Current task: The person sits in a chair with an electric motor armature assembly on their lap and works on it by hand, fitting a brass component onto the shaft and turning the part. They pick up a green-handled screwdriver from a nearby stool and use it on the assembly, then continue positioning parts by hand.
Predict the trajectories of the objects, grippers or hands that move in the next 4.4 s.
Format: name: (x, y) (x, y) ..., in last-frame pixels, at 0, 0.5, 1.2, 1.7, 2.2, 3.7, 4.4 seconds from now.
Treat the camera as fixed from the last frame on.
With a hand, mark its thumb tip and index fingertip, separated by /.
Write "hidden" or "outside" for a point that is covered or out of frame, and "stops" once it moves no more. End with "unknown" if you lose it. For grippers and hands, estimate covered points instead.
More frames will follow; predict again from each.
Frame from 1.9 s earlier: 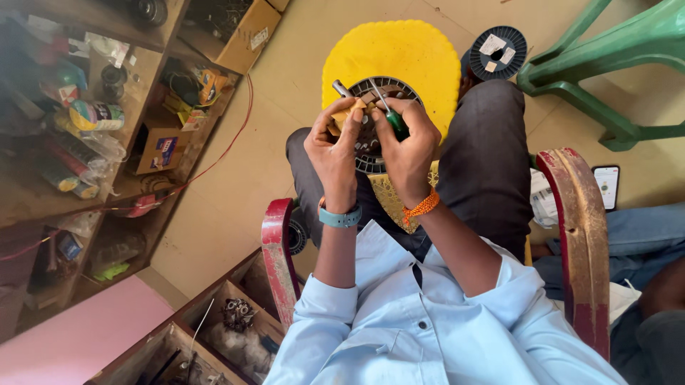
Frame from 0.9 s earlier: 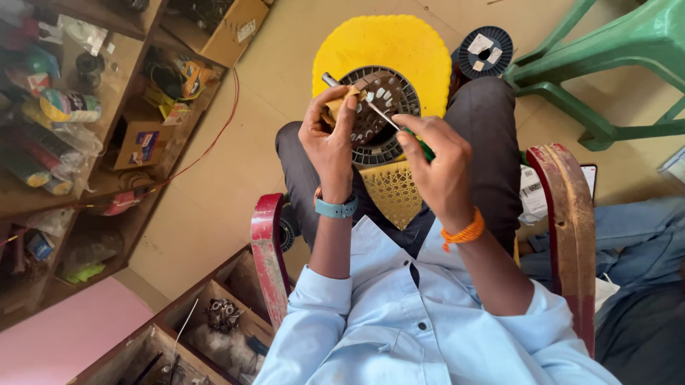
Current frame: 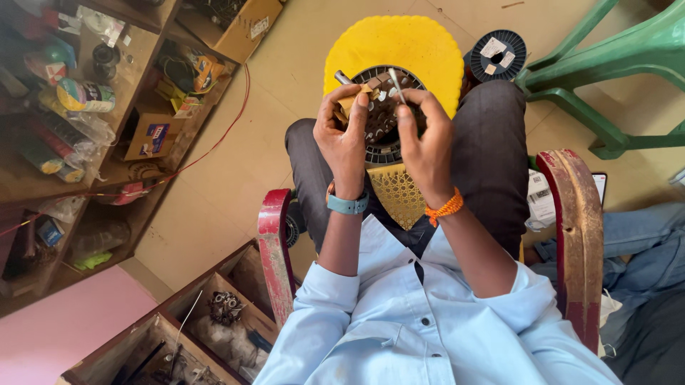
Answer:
motor armature with metal shaft: (375, 105) (373, 109) (378, 105) (375, 108) (377, 98) (388, 83) (406, 109)
green-handled screwdriver: (402, 98) (398, 98) (409, 89) (402, 95) (378, 117) (441, 63) (466, 110)
left hand: (362, 96)/(358, 90) (366, 96)/(360, 90) (376, 92)/(368, 86) (372, 95)/(365, 88) (367, 89)/(362, 84) (391, 84)/(344, 66) (407, 105)/(397, 90)
right hand: (402, 105)/(402, 98) (384, 92)/(386, 92) (393, 88)/(400, 79) (386, 90)/(393, 84) (384, 124)/(383, 85) (407, 64)/(414, 39) (428, 102)/(440, 84)

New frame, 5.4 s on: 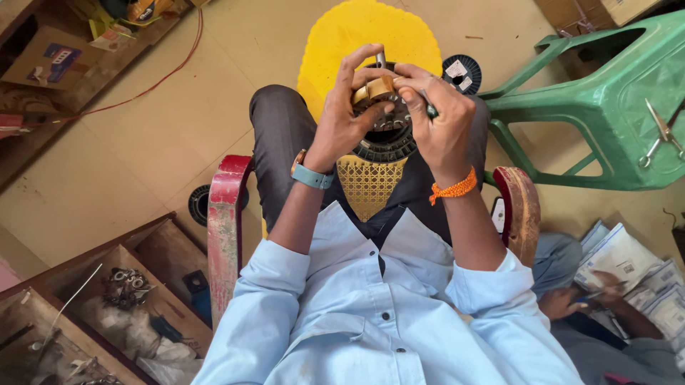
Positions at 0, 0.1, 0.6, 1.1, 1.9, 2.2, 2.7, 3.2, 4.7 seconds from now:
motor armature with metal shaft: (383, 103) (384, 100) (389, 99) (383, 102) (392, 109) (389, 97) (393, 94) (397, 87) (396, 86)
green-handled screwdriver: (430, 109) (429, 107) (450, 105) (423, 126) hidden hidden hidden (455, 100) hidden
left hand: (392, 109)/(378, 49) (393, 107)/(386, 59) (392, 106)/(389, 72) (395, 113)/(389, 54) (404, 118)/(377, 40) (400, 103)/(373, 32) (405, 99)/(371, 30) (401, 94)/(379, 27) (364, 81)/(362, 52)
right hand: (399, 83)/(400, 76) (403, 83)/(402, 73) (427, 83)/(419, 66) (418, 114)/(403, 81) (427, 113)/(404, 85) (430, 108)/(405, 75) (432, 110)/(407, 70) (434, 98)/(427, 53) (441, 95)/(412, 59)

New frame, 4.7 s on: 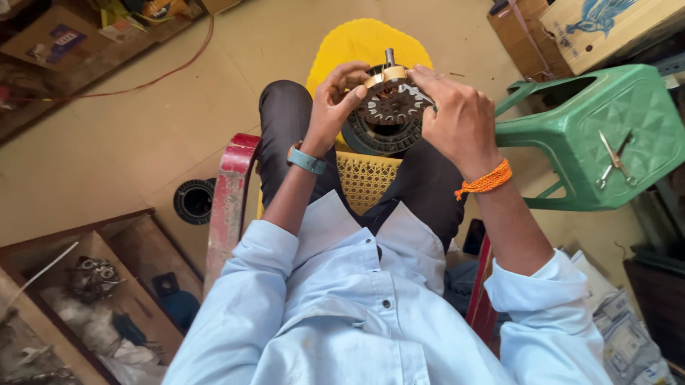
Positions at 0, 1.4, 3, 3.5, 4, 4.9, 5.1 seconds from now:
motor armature with metal shaft: (393, 98) (316, 109) (389, 97) stops
green-handled screwdriver: hidden (577, 163) (604, 137) stops
left hand: (366, 88)/(365, 64) (271, 111)/(271, 88) unknown
right hand: (435, 104)/(412, 70) (567, 157)/(588, 149) (557, 133)/(549, 118) (528, 217)/(518, 205) (434, 164)/(424, 152) (491, 190)/(492, 183) (492, 191)/(495, 184)

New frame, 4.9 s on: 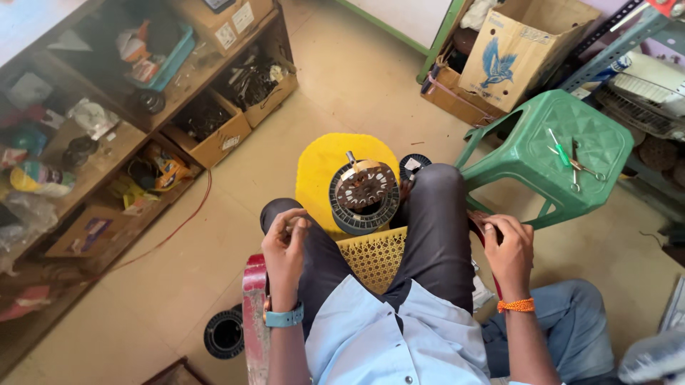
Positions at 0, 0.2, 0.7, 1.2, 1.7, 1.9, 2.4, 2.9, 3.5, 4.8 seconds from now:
left hand: (302, 222)/(304, 215) (299, 226)/(301, 218) (308, 268)/(312, 263) (312, 273)/(312, 268) (309, 282)/(313, 273) (298, 268)/(301, 261) (287, 262)/(290, 255) (297, 257)/(300, 252) (303, 252)/(306, 247) (360, 198)/(347, 186)
right hand: (490, 226)/(488, 220) (491, 227)/(490, 220) (501, 245)/(497, 239) (523, 259)/(528, 249) (529, 258)/(530, 250) (520, 246)/(520, 240) (502, 247)/(500, 243) (510, 247)/(506, 243) (469, 229)/(465, 224) (395, 181)/(394, 183)

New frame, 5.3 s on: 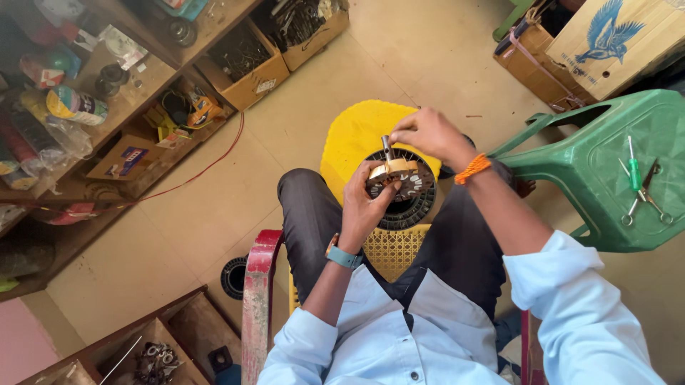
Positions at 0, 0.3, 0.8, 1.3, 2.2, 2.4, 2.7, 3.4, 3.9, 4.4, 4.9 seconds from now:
motor armature with metal shaft: (395, 179) (395, 180) (393, 176) (398, 175) (401, 175) (401, 176) (398, 180) (400, 171) stops
left hand: (399, 185)/(384, 166) (369, 148)/(371, 127) (384, 144)/(391, 128) (383, 141)/(389, 127) (402, 173)/(391, 159) (404, 178)/(397, 163) (389, 172)/(388, 141) (395, 140)/(402, 130) (391, 154)/(394, 126) (408, 166)/(403, 149) (402, 167)/(392, 131)
right hand: (394, 137)/(394, 134) (392, 132)/(394, 129) (405, 185)/(408, 185) (412, 240)/(415, 240) (415, 101)/(416, 98) (397, 104)/(398, 98) (396, 124)/(397, 119) (408, 190)/(409, 183) (424, 232)/(421, 225) (473, 135)/(473, 130) (401, 115)/(400, 109)

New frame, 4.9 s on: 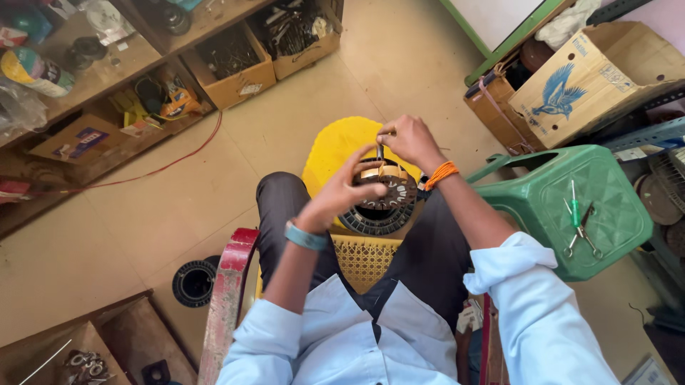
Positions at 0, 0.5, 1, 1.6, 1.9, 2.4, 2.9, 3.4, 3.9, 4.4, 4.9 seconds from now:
left hand: (381, 183)/(374, 149) (380, 158)/(385, 140) (384, 152)/(393, 127) (384, 156)/(392, 119) (388, 156)/(398, 137) (391, 192)/(381, 163) (390, 187)/(381, 171) (373, 156)/(372, 133) (385, 162)/(389, 156) (384, 193)/(383, 155) (389, 182)/(380, 164)
right hand: (381, 136)/(381, 131) (407, 152)/(409, 149) (398, 203)/(400, 204) (391, 207)/(395, 213) (378, 237)/(380, 245) (449, 227)/(446, 224) (406, 117)/(404, 116) (393, 122)/(392, 119) (392, 213)/(393, 206) (414, 249)/(411, 246) (439, 148)/(440, 145)

